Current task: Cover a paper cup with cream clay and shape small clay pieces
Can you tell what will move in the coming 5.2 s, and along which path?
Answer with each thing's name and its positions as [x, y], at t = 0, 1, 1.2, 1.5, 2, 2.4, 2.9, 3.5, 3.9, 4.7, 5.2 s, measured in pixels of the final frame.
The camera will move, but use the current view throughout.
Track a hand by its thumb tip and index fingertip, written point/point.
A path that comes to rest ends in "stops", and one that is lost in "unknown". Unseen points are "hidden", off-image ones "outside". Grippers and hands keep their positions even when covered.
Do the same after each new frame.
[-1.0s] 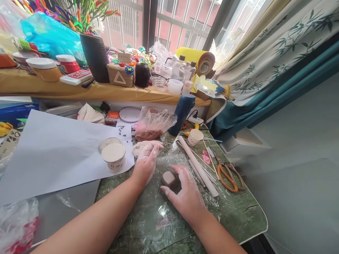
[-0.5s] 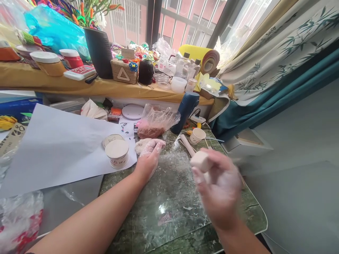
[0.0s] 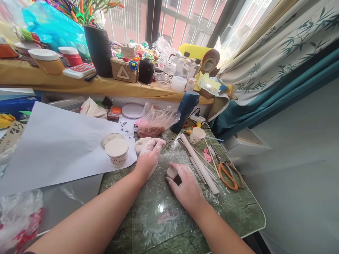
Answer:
small cream clay block: [172, 174] [183, 167] [180, 168] [172, 175] [172, 174] [173, 173] [169, 174] [169, 180] [201, 158] [202, 154] [171, 174]
right hand: [170, 177]/[170, 164] [179, 176]/[184, 161] [178, 178]/[183, 161] [171, 180]/[173, 163] [171, 178]/[172, 158] [177, 180]/[175, 166] [171, 181]/[176, 162] [167, 189]/[163, 175] [191, 170]/[198, 153] [192, 166]/[200, 151] [171, 178]/[170, 165]

